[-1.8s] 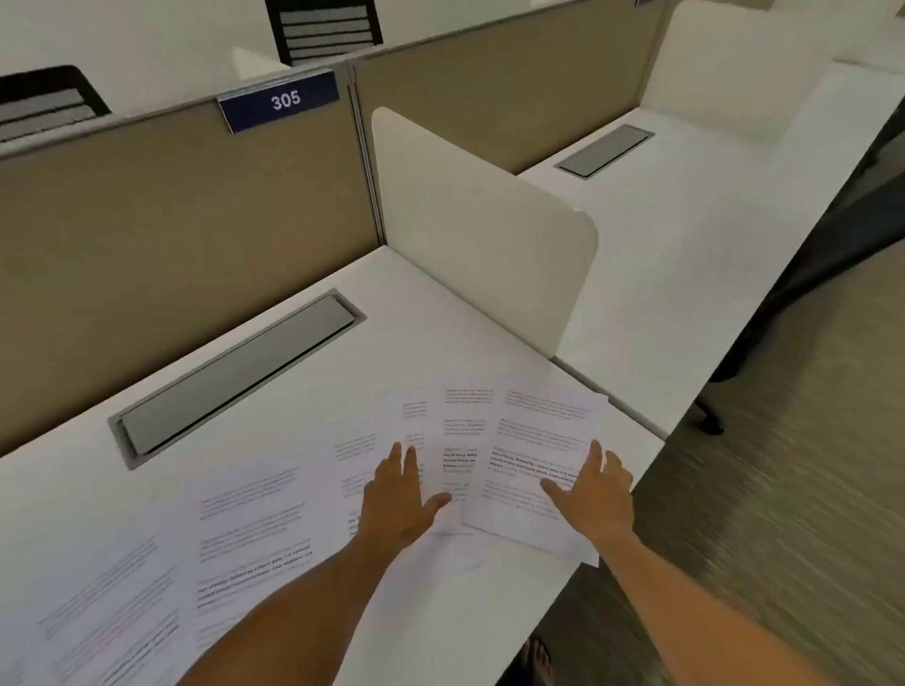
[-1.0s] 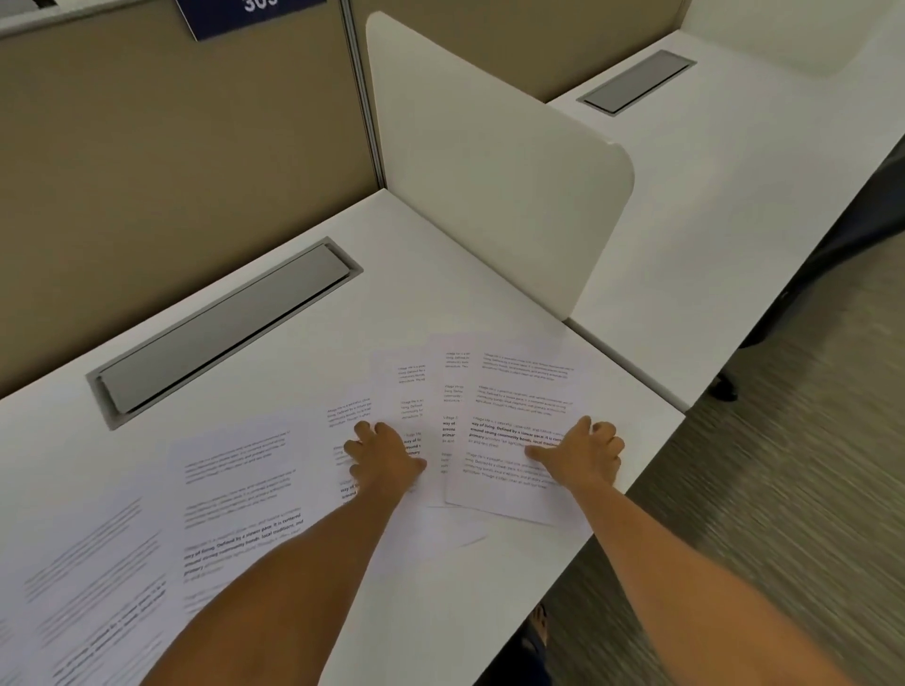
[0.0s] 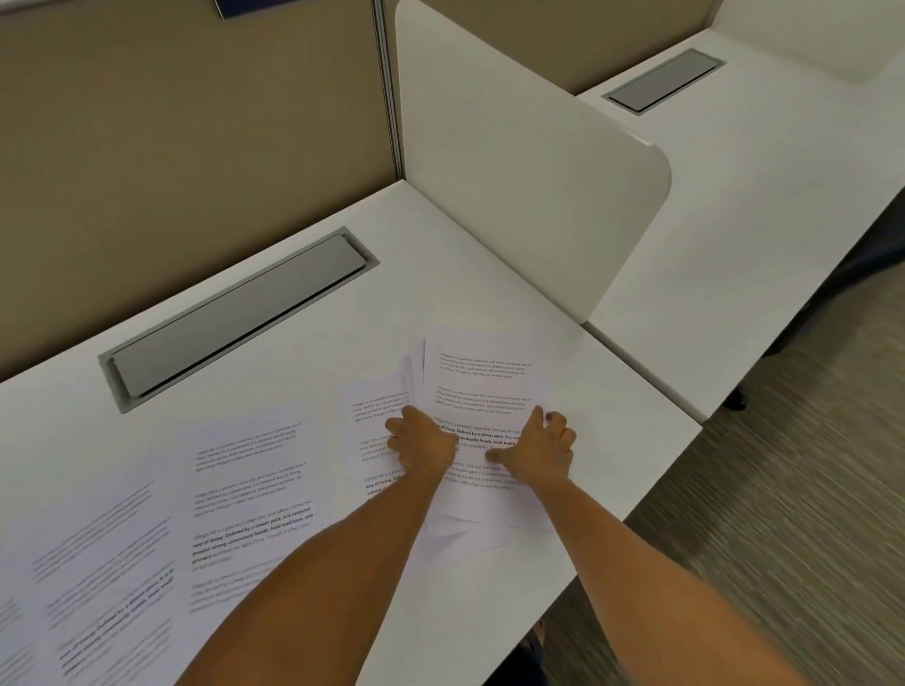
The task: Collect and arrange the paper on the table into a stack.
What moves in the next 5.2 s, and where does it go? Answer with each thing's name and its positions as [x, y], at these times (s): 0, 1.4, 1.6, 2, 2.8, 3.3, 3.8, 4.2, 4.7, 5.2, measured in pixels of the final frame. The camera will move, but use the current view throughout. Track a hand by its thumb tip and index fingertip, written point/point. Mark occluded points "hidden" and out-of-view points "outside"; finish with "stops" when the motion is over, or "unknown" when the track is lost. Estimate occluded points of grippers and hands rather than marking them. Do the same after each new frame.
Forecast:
stack of printed paper sheets: [478, 430] [448, 388] [431, 422] [420, 482] [395, 487] [298, 478] [244, 527] [252, 534] [256, 528] [229, 543]
left hand: [458, 438]/[414, 419] [393, 428]/[389, 392] [388, 431]/[377, 403] [378, 482]/[358, 478] [346, 495]/[320, 468] [237, 481]/[216, 455] [188, 542]/[187, 517] [196, 554]/[184, 537] [207, 545]/[185, 536] [176, 574]/[175, 550]
right hand: [484, 452]/[539, 410] [491, 409]/[488, 384] [482, 423]/[483, 395] [465, 478]/[470, 470] [432, 489]/[429, 484] [341, 468]/[344, 439] [298, 521]/[294, 516] [305, 520]/[307, 497] [287, 526]/[321, 473] [284, 530]/[282, 501]

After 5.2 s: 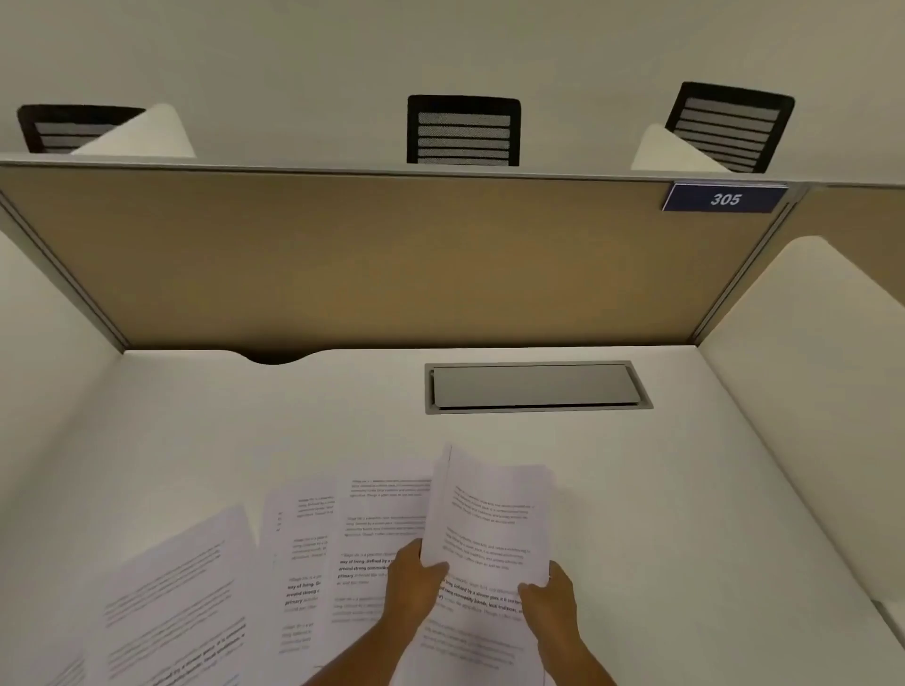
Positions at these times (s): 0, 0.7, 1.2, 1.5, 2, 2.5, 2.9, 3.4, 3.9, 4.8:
stack of printed paper sheets: [484, 574] [389, 584] [374, 585] [369, 585] [361, 583] [370, 588] [371, 594] [275, 629] [209, 671] outside
left hand: [445, 570]/[447, 549] [340, 586]/[341, 561] [332, 571]/[317, 568] [325, 577]/[304, 582] [310, 575]/[293, 578] [334, 588]/[290, 559] [334, 605]/[316, 580] [224, 655]/[208, 624] outside/[134, 682] outside
right hand: [527, 597]/[525, 568] [436, 585]/[422, 562] [410, 564]/[432, 554] [395, 568]/[435, 549] [388, 571]/[425, 533] [396, 568]/[412, 557] [405, 585]/[426, 556] [323, 572]/[337, 543] [254, 611]/[259, 594] [203, 621]/[242, 576]

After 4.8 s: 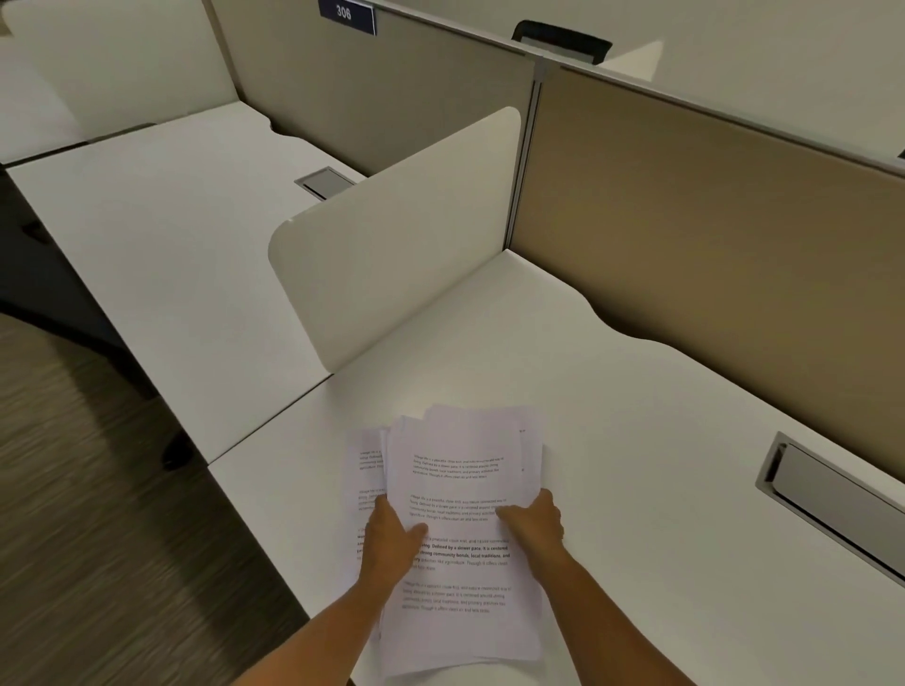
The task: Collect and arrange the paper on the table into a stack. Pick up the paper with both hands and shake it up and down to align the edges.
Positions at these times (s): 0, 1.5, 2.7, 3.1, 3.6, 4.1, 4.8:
stack of printed paper sheets: [458, 537] [442, 546] outside outside outside outside outside
left hand: [425, 528]/[396, 502] [410, 528]/[396, 508] outside/[660, 653] outside/[685, 658] outside/[669, 664] [653, 672]/[663, 658] [649, 672]/[658, 651]
right hand: [498, 510]/[527, 496] [489, 546]/[494, 511] outside outside outside outside outside

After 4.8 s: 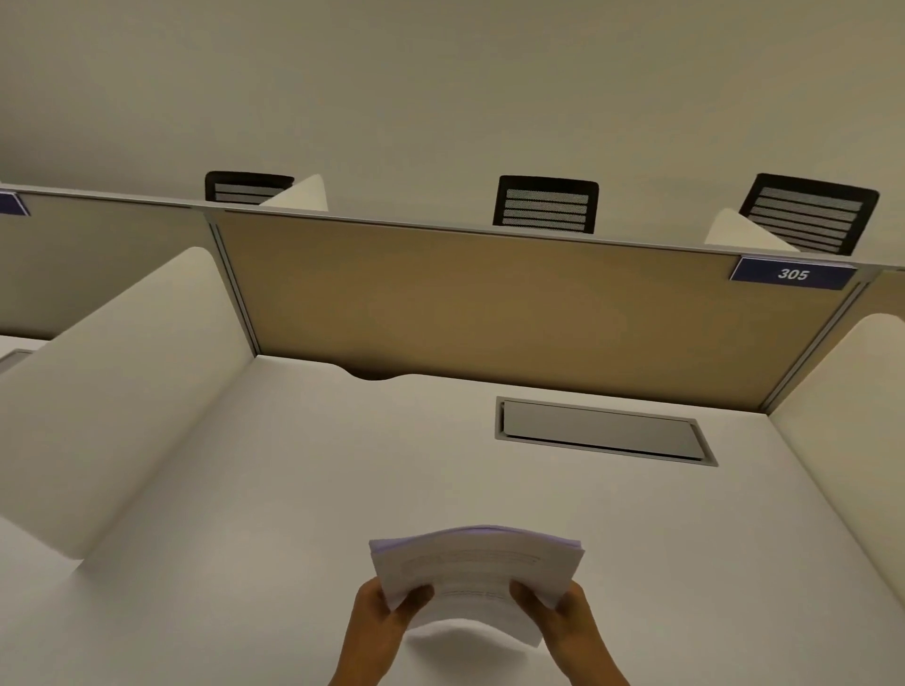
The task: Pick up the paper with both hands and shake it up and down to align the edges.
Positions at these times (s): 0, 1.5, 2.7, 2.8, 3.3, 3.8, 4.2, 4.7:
stack of printed paper sheets: [475, 580] [519, 600] [487, 621] [489, 615] [494, 612] stops
left hand: [428, 593]/[425, 573] [454, 552]/[464, 544] [412, 615]/[415, 599] [413, 610]/[416, 600] [410, 617]/[415, 600] [415, 622]/[425, 600] [416, 618]/[424, 601] [416, 616]/[415, 598]
right hand: [513, 584]/[509, 563] [547, 572]/[539, 569] [566, 627]/[560, 612] [569, 621]/[563, 607] [568, 630]/[567, 622] [576, 640]/[575, 636] [575, 635]/[577, 636] [579, 635]/[574, 628]

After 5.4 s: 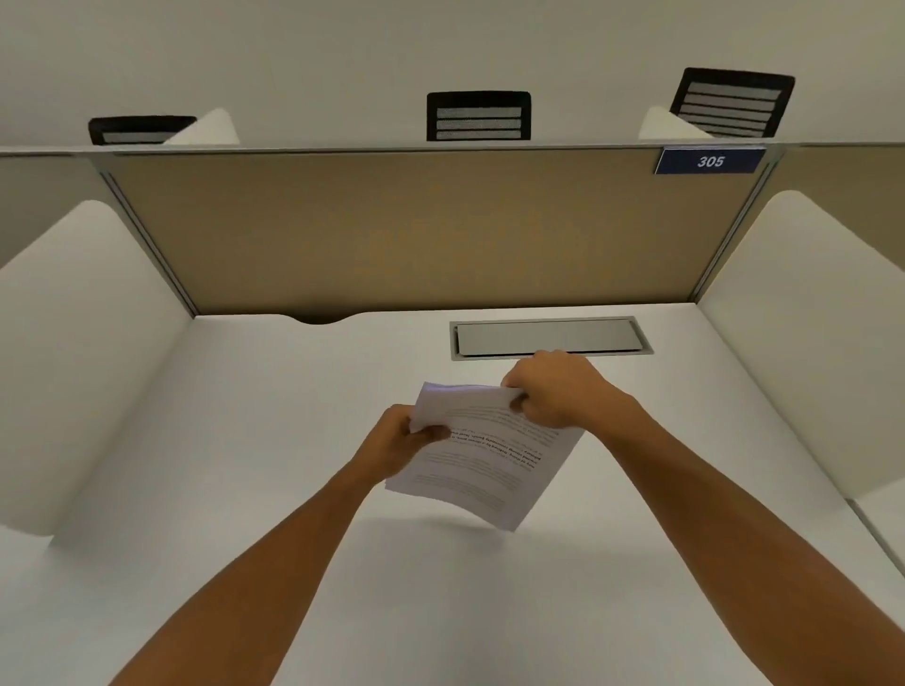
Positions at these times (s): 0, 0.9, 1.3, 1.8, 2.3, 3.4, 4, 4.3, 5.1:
stack of printed paper sheets: [481, 453] [461, 466] [469, 470] [470, 463] [473, 471] [471, 436] [440, 474] stops
left hand: [447, 427]/[456, 422] [426, 461]/[430, 443] [438, 476]/[438, 457] [436, 475]/[436, 458] [438, 485]/[436, 466] [421, 405]/[431, 398] [381, 462]/[387, 454] [375, 478]/[376, 465] [373, 495]/[378, 471]
right hand: [516, 400]/[508, 406] [494, 457]/[487, 444] [497, 466]/[492, 447] [506, 463]/[498, 451] [508, 477]/[502, 462] [517, 419]/[509, 416] [525, 457]/[514, 450] [513, 463]/[505, 456] [511, 479]/[503, 469]

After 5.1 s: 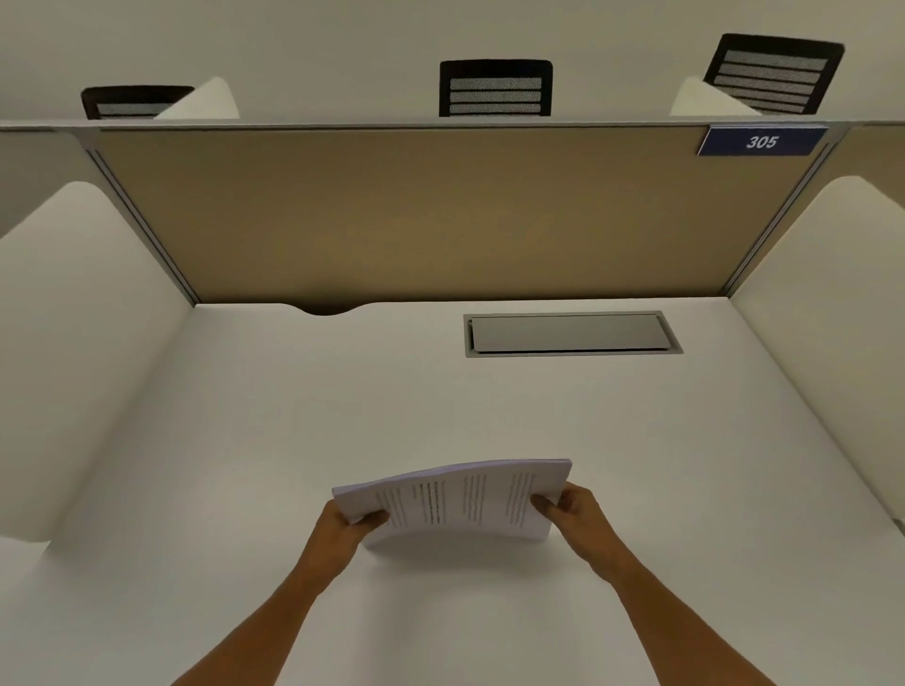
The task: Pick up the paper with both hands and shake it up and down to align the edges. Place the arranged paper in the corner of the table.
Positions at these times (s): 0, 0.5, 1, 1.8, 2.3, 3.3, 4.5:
stack of printed paper sheets: [455, 499] [453, 501] [438, 513] [353, 443] [335, 432] [205, 393] [221, 368]
left hand: [384, 513]/[390, 489] [367, 482]/[370, 472] [372, 473]/[377, 475] [296, 415]/[306, 421] [271, 411]/[281, 417] [148, 397]/[146, 403] [175, 369]/[174, 373]
right hand: [534, 499]/[526, 488] [529, 469]/[524, 471] [496, 438]/[493, 440] [446, 371]/[437, 375] [417, 380]/[416, 371] [265, 376]/[267, 375] [256, 354]/[260, 349]

